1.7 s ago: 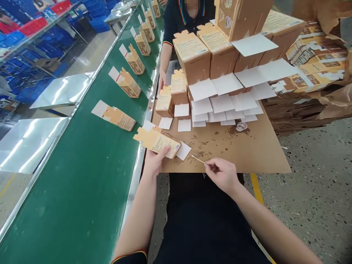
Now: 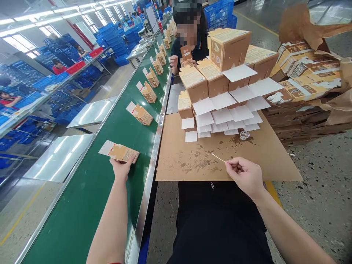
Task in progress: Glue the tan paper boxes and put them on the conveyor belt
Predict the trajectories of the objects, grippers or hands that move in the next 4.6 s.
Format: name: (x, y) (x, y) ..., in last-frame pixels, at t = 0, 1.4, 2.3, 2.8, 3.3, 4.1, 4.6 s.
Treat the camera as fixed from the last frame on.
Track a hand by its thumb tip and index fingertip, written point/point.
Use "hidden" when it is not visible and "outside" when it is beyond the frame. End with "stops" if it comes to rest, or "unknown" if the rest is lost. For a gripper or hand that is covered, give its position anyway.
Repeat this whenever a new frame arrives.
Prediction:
cotton glue swab: (219, 158) (205, 171) (218, 166) (220, 164) (223, 159) (240, 160) (204, 173)
tan paper box: (122, 153) (148, 108) stops
tan paper box: (185, 105) (177, 146) (187, 154) (180, 156) (125, 152) (136, 137) (136, 137)
tan paper box: hidden (189, 118) (189, 118) (189, 118) (189, 118) (186, 119) (179, 147)
left hand: (137, 154)/(118, 155) (183, 155)/(176, 150) (196, 167)/(178, 159) (185, 165)/(167, 158) (138, 158)/(116, 160) (181, 123)/(180, 125) (184, 158)/(176, 152)
right hand: (224, 163)/(225, 168) (212, 175)/(212, 181) (226, 172)/(225, 179) (228, 170)/(227, 176) (230, 164)/(231, 171) (247, 167)/(247, 173) (212, 177)/(212, 185)

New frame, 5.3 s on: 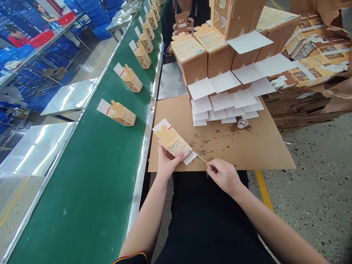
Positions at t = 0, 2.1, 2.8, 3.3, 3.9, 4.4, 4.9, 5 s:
cotton glue swab: (201, 158) (245, 123) (203, 159) (204, 159) (218, 156) (219, 155) (227, 147) (240, 144)
tan paper box: (173, 141) (125, 93) stops
tan paper box: hidden (177, 107) (174, 135) (175, 135) (187, 144) (154, 145) (111, 145) (106, 138)
left hand: (184, 153)/(170, 144) (175, 106)/(174, 109) (180, 142)/(171, 136) (183, 145)/(171, 137) (191, 157)/(180, 144) unknown
right hand: (211, 164)/(210, 171) (250, 128)/(249, 131) (211, 162)/(210, 169) (210, 163)/(209, 170) (225, 162)/(223, 169) (227, 161)/(226, 168) (236, 155)/(234, 160) (245, 149)/(244, 152)

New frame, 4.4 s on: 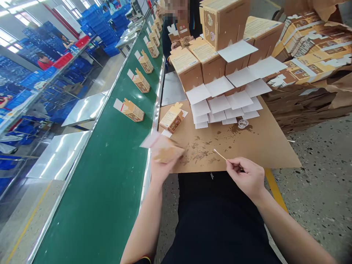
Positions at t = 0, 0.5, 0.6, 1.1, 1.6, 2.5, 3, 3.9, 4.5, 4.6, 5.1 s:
cotton glue swab: (221, 155) (228, 147) (241, 143) (246, 122) (255, 123) (198, 170) (212, 164) (218, 153) (250, 151) (247, 150) (259, 142)
tan paper box: (159, 147) (120, 148) (137, 88) stops
tan paper box: (172, 118) (172, 118) (172, 118) (171, 119) (172, 126) (174, 143) (181, 152) (120, 151) (124, 135) stops
tan paper box: hidden hidden hidden hidden hidden hidden hidden hidden (169, 102) (169, 102) (159, 107)
right hand: (229, 161)/(228, 167) (237, 154)/(236, 159) (246, 148)/(246, 152) (252, 127)/(251, 130) (265, 129)/(265, 131) (207, 172)/(207, 181) (219, 169)/(219, 175) (227, 159)/(225, 165) (257, 159)/(256, 162) (255, 158)/(254, 161) (266, 149)/(265, 154)

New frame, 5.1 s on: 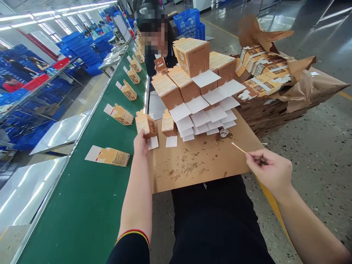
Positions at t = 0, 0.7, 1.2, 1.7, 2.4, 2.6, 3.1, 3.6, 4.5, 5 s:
cotton glue swab: (239, 148) (231, 132) (189, 177) (204, 165) (210, 165) (207, 163) (216, 158) (223, 157) (191, 180) (207, 170)
tan paper box: (146, 125) (161, 156) (163, 153) (170, 160) (136, 174) (102, 181) (118, 133) stops
tan paper box: hidden hidden hidden hidden (155, 124) (155, 124) (155, 124) (159, 134) (168, 158) (177, 166)
left hand: (147, 127)/(147, 128) (173, 163)/(165, 156) (176, 162)/(166, 156) (183, 170)/(168, 160) (154, 174)/(136, 169) (122, 179)/(94, 183) (140, 140)/(136, 140) unknown
right hand: (246, 154)/(246, 158) (236, 136)/(237, 138) (196, 179)/(198, 187) (210, 168)/(211, 174) (216, 169)/(217, 174) (213, 167)/(214, 172) (223, 163)/(224, 167) (230, 163)/(231, 168) (200, 182)/(202, 191) (214, 174)/(214, 180)

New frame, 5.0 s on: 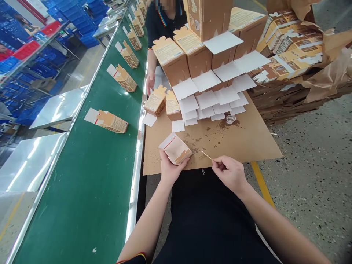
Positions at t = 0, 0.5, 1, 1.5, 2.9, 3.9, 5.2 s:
cotton glue swab: (207, 156) (215, 151) (235, 126) (236, 119) (194, 161) (219, 145) (247, 131)
tan paper box: (177, 150) (122, 149) (109, 81) stops
tan paper box: (156, 102) (156, 102) (156, 102) (156, 102) (168, 139) (106, 147) (115, 97)
tan paper box: hidden hidden hidden hidden (158, 103) (158, 103) (146, 129)
left hand: (188, 158)/(170, 148) (146, 151)/(124, 146) (118, 154)/(93, 160) (147, 105)/(140, 103) (179, 153)/(170, 144) (128, 150)/(107, 148) (142, 135)/(146, 132)
right hand: (214, 161)/(213, 166) (221, 157)/(221, 162) (239, 133)/(240, 137) (240, 124)/(242, 127) (201, 163)/(201, 170) (225, 150)/(225, 156) (253, 138)/(253, 140)

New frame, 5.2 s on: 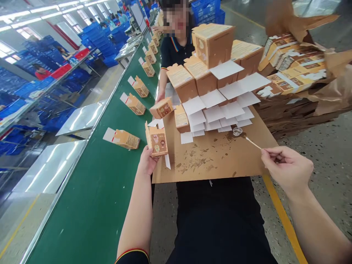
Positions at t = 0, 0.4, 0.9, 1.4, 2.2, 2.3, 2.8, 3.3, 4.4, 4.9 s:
cotton glue swab: (254, 143) (247, 131) (243, 133) (224, 146) (209, 160) (213, 161) (217, 156) (237, 150) (244, 132) (241, 135)
tan paper box: (157, 139) (165, 156) (168, 152) (165, 151) (176, 156) (178, 157) (161, 157) (121, 138) stops
tan paper box: hidden hidden hidden hidden hidden (169, 121) (169, 121) (169, 121) (172, 142) (172, 148)
left hand: (153, 145)/(156, 142) (158, 164)/(168, 151) (177, 162)/(169, 149) (176, 159)/(170, 151) (190, 164)/(172, 158) (190, 166)/(172, 160) (173, 162)/(154, 158) unknown
right hand: (260, 151)/(261, 153) (253, 138)/(255, 139) (247, 137)/(248, 139) (232, 154)/(230, 157) (216, 165)/(215, 170) (221, 166)/(219, 170) (225, 161)/(224, 167) (244, 156)/(244, 159) (249, 137)/(252, 139) (242, 142)/(242, 145)

